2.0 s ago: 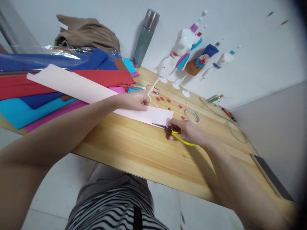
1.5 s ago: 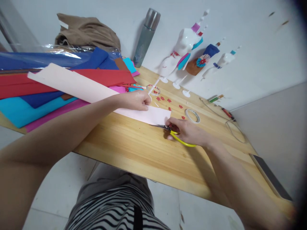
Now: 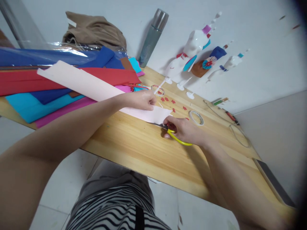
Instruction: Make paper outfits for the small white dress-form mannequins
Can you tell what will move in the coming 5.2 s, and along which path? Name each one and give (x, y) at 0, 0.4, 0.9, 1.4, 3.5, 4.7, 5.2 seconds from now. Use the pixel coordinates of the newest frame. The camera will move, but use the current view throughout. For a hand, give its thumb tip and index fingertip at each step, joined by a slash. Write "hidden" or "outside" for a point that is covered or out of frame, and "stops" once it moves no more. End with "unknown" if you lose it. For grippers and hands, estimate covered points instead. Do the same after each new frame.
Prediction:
scissors with red and yellow handles: (168, 130) (167, 130) (167, 129) (165, 129) (159, 126) (155, 124) (155, 124)
right hand: (164, 134)/(166, 128) (163, 133)/(164, 127) (165, 132)/(164, 127) (161, 133)/(162, 126) (156, 129)/(158, 126) (150, 128)/(151, 122) (150, 127)/(150, 123)

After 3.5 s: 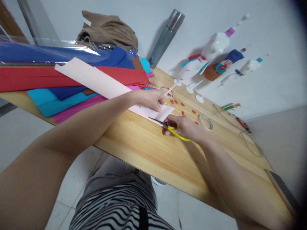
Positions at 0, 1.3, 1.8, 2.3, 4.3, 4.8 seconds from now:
scissors with red and yellow handles: (169, 128) (164, 125) (164, 125) (160, 124) (157, 122) (154, 120)
right hand: (166, 130)/(168, 128) (160, 129)/(160, 123) (160, 128)/(160, 124) (156, 127)/(157, 122) (152, 125)/(160, 123) (149, 123)/(152, 121)

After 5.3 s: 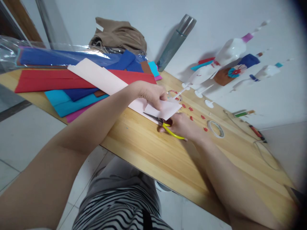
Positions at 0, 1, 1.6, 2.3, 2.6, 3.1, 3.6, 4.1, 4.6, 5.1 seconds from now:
scissors with red and yellow handles: (165, 125) (243, 146) stops
long pale pink paper sheet: (117, 86) (128, 94) stops
small pale pink paper piece: hidden (196, 109) (199, 104) (214, 104) (212, 104) (210, 104) (206, 101) (204, 102) (207, 104) (202, 101)
left hand: (157, 110)/(159, 110) (200, 109)/(196, 105) (195, 97)/(193, 98) (216, 106)/(202, 107) (212, 106)/(199, 105) (207, 107)/(198, 106) (202, 107)/(195, 107) (201, 108)/(193, 106) (197, 108)/(198, 105) (191, 103)/(198, 103)
right hand: (158, 128)/(162, 126) (209, 129)/(206, 119) (208, 108)/(205, 109) (225, 110)/(215, 113) (222, 110)/(212, 115) (212, 109)/(210, 114) (211, 108)/(206, 113) (207, 109)/(208, 114) (210, 110)/(214, 112) (206, 111)/(206, 107)

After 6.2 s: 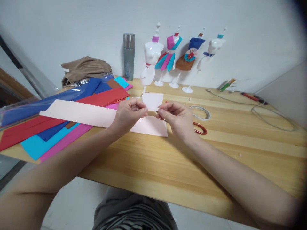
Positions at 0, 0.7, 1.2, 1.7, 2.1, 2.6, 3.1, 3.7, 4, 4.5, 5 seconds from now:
small pale pink paper piece: (153, 102) (152, 105) (152, 106) (152, 108) stops

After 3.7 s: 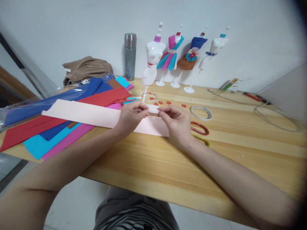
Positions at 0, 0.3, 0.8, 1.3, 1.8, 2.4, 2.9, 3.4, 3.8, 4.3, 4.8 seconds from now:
small pale pink paper piece: (153, 109) (153, 109) (153, 107) (154, 109) (154, 109) (155, 109) (155, 109) (154, 111) (152, 109) (152, 111) (154, 102)

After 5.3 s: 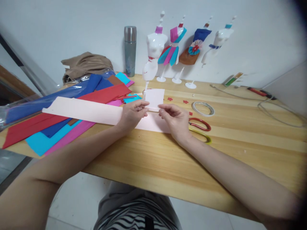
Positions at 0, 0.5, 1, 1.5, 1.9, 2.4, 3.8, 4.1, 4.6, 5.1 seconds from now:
small pale pink paper piece: (154, 100) (152, 103) (152, 105) (153, 104) (153, 105) (154, 108) (152, 103) stops
left hand: (148, 109)/(149, 105) (145, 110)/(148, 108) (147, 108)/(147, 106) (148, 108)/(146, 107) (147, 109)/(146, 108) (154, 113)/(151, 105) (153, 110)/(147, 109) (153, 109)/(145, 108) (155, 111)/(147, 110) (154, 115)/(148, 110)

